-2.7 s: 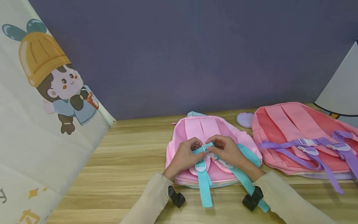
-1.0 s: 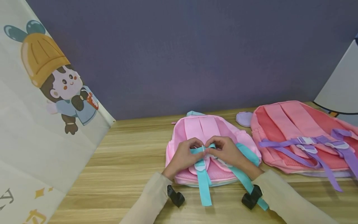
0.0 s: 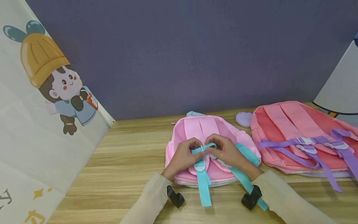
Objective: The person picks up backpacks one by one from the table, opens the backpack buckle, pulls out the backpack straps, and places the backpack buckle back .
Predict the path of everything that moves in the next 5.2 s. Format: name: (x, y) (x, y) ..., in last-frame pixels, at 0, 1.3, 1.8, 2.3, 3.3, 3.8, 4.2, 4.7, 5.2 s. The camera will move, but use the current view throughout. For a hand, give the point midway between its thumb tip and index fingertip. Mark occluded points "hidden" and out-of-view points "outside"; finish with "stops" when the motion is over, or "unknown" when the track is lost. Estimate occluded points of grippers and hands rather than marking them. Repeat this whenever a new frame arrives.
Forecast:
right hand: (207, 149) (208, 149) (206, 151) (208, 149) (209, 148) (210, 148) (213, 144) (214, 141) (216, 136)

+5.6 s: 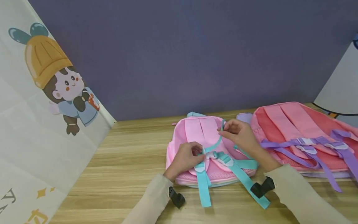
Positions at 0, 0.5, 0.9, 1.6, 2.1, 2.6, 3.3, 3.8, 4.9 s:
right hand: (224, 132) (230, 128) (221, 137) (205, 152) (206, 151) (207, 152) (208, 153) stops

